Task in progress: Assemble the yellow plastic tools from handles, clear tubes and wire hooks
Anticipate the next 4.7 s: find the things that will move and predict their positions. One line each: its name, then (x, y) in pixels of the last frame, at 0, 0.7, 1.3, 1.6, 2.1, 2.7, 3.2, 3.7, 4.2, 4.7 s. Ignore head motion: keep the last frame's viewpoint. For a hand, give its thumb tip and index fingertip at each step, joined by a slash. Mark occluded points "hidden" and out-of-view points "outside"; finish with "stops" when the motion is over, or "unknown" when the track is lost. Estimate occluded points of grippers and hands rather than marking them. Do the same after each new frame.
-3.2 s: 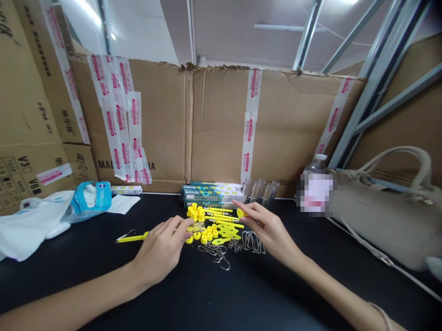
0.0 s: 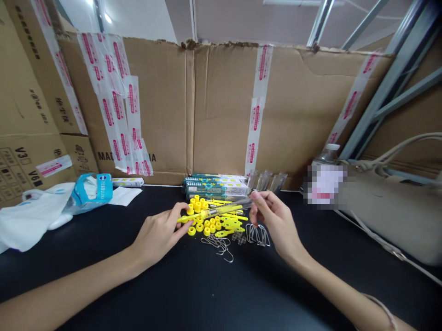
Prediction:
clear plastic tube: (225, 209) (210, 214) (209, 228) (212, 228) (232, 198) (301, 182) (282, 197) stops
yellow plastic rod: (195, 217) (199, 213) (198, 225) (198, 226) (192, 206) (186, 204) (186, 204) (187, 205) (194, 210) (204, 219)
yellow plastic ring: (201, 216) (185, 212) (183, 221) (184, 223) (179, 209) (174, 206) (174, 207) (174, 208) (182, 211) (190, 219)
flat yellow plastic handle piece: (231, 208) (244, 216) (246, 235) (237, 234) (232, 200) (221, 197) (225, 202) (225, 203) (231, 211) (237, 224)
left hand: (190, 222)/(188, 212) (187, 215)/(190, 213) (184, 210)/(181, 230) (188, 212)/(182, 231) (183, 199)/(182, 218) (182, 198)/(180, 211) (181, 198)/(180, 211) (181, 199)/(179, 212) (185, 202)/(183, 216) (193, 214)/(191, 223)
right hand: (254, 194)/(253, 201) (236, 206)/(235, 214) (235, 223)/(234, 237) (237, 229)/(235, 243) (251, 198)/(252, 187) (304, 166)/(316, 153) (285, 184)/(290, 177) (286, 185)/(297, 174) (280, 179)/(277, 174) (224, 221)/(219, 217)

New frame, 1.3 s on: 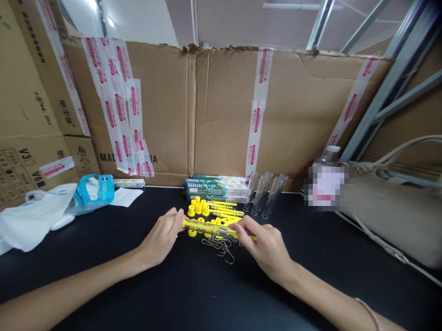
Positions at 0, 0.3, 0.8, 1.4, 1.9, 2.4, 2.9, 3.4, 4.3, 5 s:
clear plastic tube: (211, 229) (214, 229) (231, 200) (301, 184) (283, 199) stops
yellow plastic rod: (199, 226) (200, 227) (193, 207) (187, 205) (187, 206) (188, 207) (195, 212) (206, 220) stops
yellow plastic ring: (184, 222) (186, 225) (180, 210) (176, 207) (176, 208) (176, 209) (183, 212) (191, 220) stops
flat yellow plastic handle piece: (247, 236) (238, 235) (233, 201) (222, 199) (226, 204) (226, 204) (232, 213) (238, 226) stops
left hand: (185, 211)/(183, 232) (189, 213)/(183, 232) (184, 200)/(183, 220) (183, 200)/(181, 212) (182, 200)/(181, 212) (182, 200)/(181, 213) (186, 203)/(185, 218) (194, 215)/(193, 224) (197, 225)/(197, 228) (200, 226)/(202, 220)
right hand: (236, 224)/(235, 238) (238, 230)/(236, 244) (252, 200)/(253, 189) (304, 168)/(316, 155) (286, 186)/(291, 178) (287, 187)/(298, 176) (280, 180)/(278, 176) (225, 222)/(220, 218) (232, 220)/(224, 217) (227, 228)/(225, 223)

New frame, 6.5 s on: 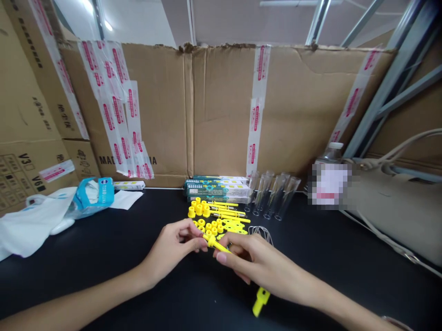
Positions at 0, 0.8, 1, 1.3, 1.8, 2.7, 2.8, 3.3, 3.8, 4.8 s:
yellow plastic rod: (220, 246) (222, 251) (227, 249) (219, 247) (214, 257) (210, 273) (209, 274) (209, 275) (210, 279) (219, 266)
wire hook: hidden (207, 252) (209, 247) (209, 252) (206, 264) (206, 277) (206, 277) (204, 274) (203, 266) (210, 265)
yellow plastic ring: (211, 241) (216, 248) (220, 246) (225, 248) hidden hidden hidden hidden hidden (228, 269)
left hand: (207, 239)/(199, 239) (214, 256)/(207, 240) (215, 255)/(208, 245) (213, 257)/(206, 243) (216, 250)/(207, 253) (210, 251)/(210, 269) (210, 252)/(210, 269) (207, 252)/(209, 267) (209, 243)/(199, 263) (212, 270)/(214, 276)
right hand: (218, 254)/(224, 266) (217, 257)/(209, 249) (217, 252)/(214, 244) (218, 253)/(209, 249) (202, 276)/(212, 263) (200, 302)/(217, 285) (200, 306)/(217, 285) (200, 300)/(218, 283) (200, 303)/(218, 283) (206, 283)/(221, 280)

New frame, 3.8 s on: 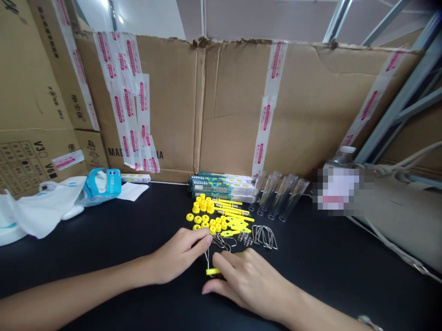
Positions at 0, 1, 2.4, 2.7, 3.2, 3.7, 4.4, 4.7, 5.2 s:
yellow plastic rod: (213, 271) (224, 259) (228, 247) (232, 234) (236, 240) (230, 253) (209, 269) (220, 251) (228, 234)
wire hook: (208, 258) (214, 259) (213, 241) (219, 243) (220, 242) (221, 243) hidden hidden hidden
yellow plastic ring: hidden (233, 263) (237, 248) (243, 236) (247, 240) (237, 248) (211, 241) (201, 239) (187, 225)
left hand: (214, 237)/(203, 256) (217, 263)/(217, 269) (209, 230)/(210, 245) (211, 243)/(219, 243) (211, 244)/(218, 241) (215, 247)/(218, 242) (224, 286)/(224, 253) (201, 242)/(209, 237) (189, 227)/(190, 220)
right hand: (204, 293)/(221, 276) (212, 274)/(225, 273) (236, 248)/(224, 249) (226, 240)/(224, 228) (235, 237)/(229, 238) (238, 254)/(217, 230) (219, 262)/(202, 232) (215, 259)/(214, 228) (233, 241)/(222, 233)

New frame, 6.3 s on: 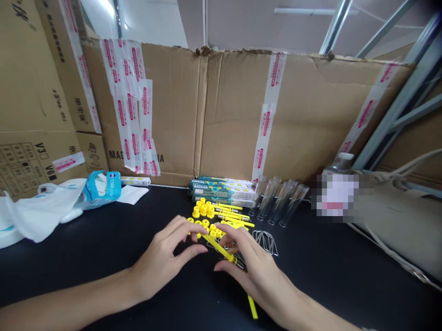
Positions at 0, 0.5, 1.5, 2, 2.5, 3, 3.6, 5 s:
yellow plastic rod: (215, 245) (205, 242) (203, 233) (196, 232) (187, 231) (182, 223) (176, 214) (182, 220)
flat yellow plastic handle piece: (252, 306) (226, 255) (223, 234) (223, 245) (228, 234) (232, 229) (238, 225) (238, 225)
left hand: (206, 248)/(208, 237) (192, 231)/(195, 243) (213, 237)/(210, 244) (207, 236)/(213, 244) (215, 239)/(214, 246) (214, 237)/(217, 243) (191, 218)/(204, 214) (199, 223)/(208, 223)
right hand: (222, 264)/(215, 229) (223, 262)/(216, 233) (228, 240)/(220, 238) (228, 240)/(225, 259) (229, 244)/(220, 244) (239, 231)/(233, 232) (244, 217)/(239, 213) (252, 214)/(246, 213)

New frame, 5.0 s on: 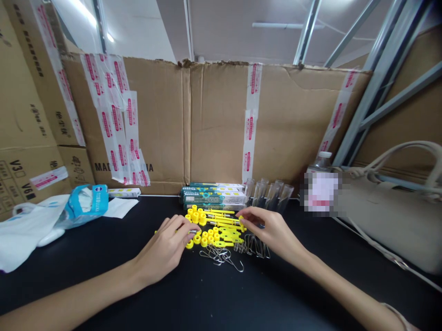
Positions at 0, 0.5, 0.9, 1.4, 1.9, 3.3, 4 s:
yellow plastic rod: (173, 232) (174, 232) (174, 232) (173, 232) (184, 224) (212, 270) (224, 210)
left hand: (190, 233)/(199, 232) (190, 234)/(200, 229) (191, 235)/(200, 231) (191, 236)/(201, 231) (188, 227)/(193, 225) (191, 305)/(194, 328) (188, 234)/(198, 233)
right hand: (242, 219)/(236, 218) (235, 225)/(230, 224) (235, 227)/(228, 229) (237, 228)/(229, 229) (241, 218)/(234, 216) (218, 265)/(212, 260) (236, 212)/(231, 214)

